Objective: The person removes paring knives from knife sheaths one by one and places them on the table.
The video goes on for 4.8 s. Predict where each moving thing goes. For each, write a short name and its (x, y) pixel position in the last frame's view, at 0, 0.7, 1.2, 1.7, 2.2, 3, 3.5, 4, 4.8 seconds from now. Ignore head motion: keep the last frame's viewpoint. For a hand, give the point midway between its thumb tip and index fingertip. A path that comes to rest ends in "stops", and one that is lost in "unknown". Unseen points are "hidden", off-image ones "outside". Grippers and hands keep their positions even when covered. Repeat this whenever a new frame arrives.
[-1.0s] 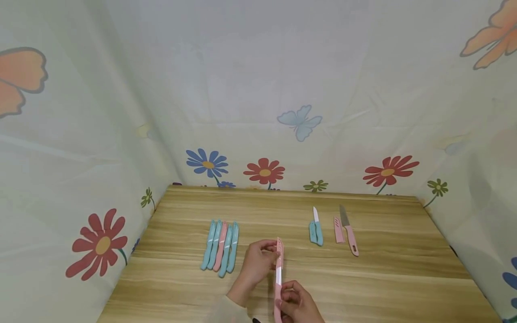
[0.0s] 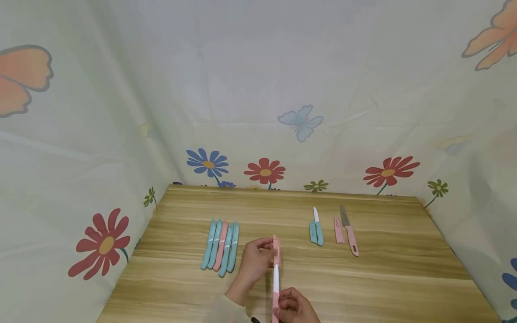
pink paring knife with white blade: (276, 296) (277, 296) (280, 293) (283, 285) (288, 267) (296, 242) (295, 232) (294, 230) (296, 227)
right hand: (279, 300) (282, 301) (283, 297) (286, 288) (291, 268) (300, 243) (299, 231) stops

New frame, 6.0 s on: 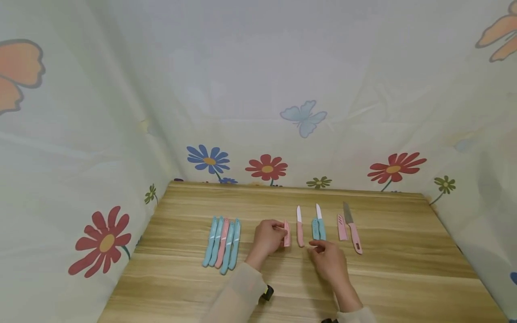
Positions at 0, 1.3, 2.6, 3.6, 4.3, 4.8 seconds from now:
left hand: (289, 227) (294, 223) (264, 236) (243, 250) stops
right hand: (312, 244) (310, 261) (289, 252) (254, 249) stops

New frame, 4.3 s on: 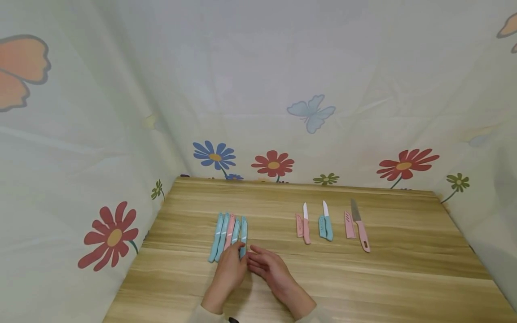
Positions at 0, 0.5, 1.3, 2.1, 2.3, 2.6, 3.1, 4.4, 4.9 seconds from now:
light blue paring knife with white blade: (243, 246) (246, 248) (252, 249) (268, 257) (271, 257) (275, 260) (284, 264) (294, 273) (293, 273)
light blue knife sheath: (244, 227) (246, 229) (250, 227) (266, 234) (268, 234) (273, 234) (282, 238) (293, 246) (293, 246)
left hand: (250, 247) (250, 246) (255, 247) (272, 257) (275, 258) (278, 259) (287, 262) (297, 272) (297, 272)
right hand: (258, 248) (260, 249) (266, 250) (273, 256) (275, 256) (278, 258) (288, 262) (297, 270) (296, 271)

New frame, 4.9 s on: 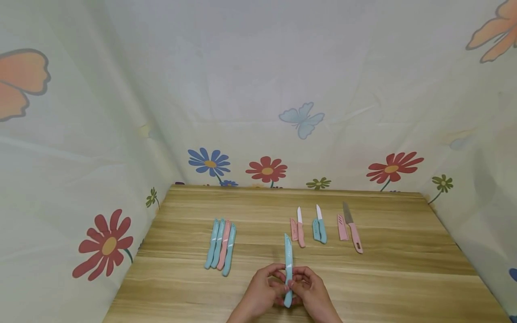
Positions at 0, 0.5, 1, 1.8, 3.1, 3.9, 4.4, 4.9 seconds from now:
light blue paring knife with white blade: (289, 275) (289, 277) (290, 277) (288, 279) (287, 280) (283, 281) (281, 284) (279, 288)
left hand: (292, 275) (293, 276) (293, 276) (290, 247) (290, 245) (288, 246) (286, 244) (284, 243)
right hand: (292, 273) (293, 274) (293, 274) (292, 276) (290, 276) (286, 280) (283, 282) (280, 290)

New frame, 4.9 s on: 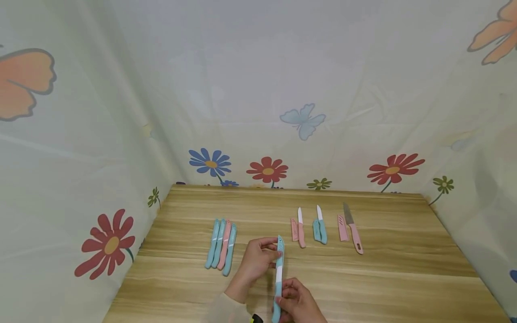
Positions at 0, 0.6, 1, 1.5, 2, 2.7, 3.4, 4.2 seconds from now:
light blue paring knife with white blade: (279, 288) (277, 291) (275, 295) (274, 296) (278, 288) (284, 260) (284, 241) (282, 234)
right hand: (280, 290) (279, 294) (276, 298) (277, 300) (279, 292) (286, 260) (287, 241) (284, 233)

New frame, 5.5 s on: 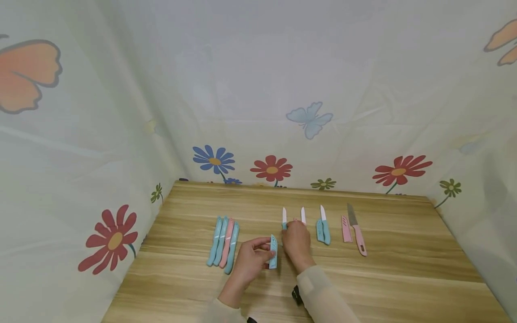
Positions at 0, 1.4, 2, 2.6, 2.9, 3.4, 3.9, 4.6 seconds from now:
light blue knife sheath: (273, 253) (271, 243) (274, 235) (278, 229) stops
left hand: (278, 243) (274, 234) (277, 226) (280, 223) (280, 223) (280, 224) (280, 222) (269, 228)
right hand: (288, 229) (296, 241) (286, 263) (285, 272) (286, 272) (286, 272) (286, 272) (279, 262)

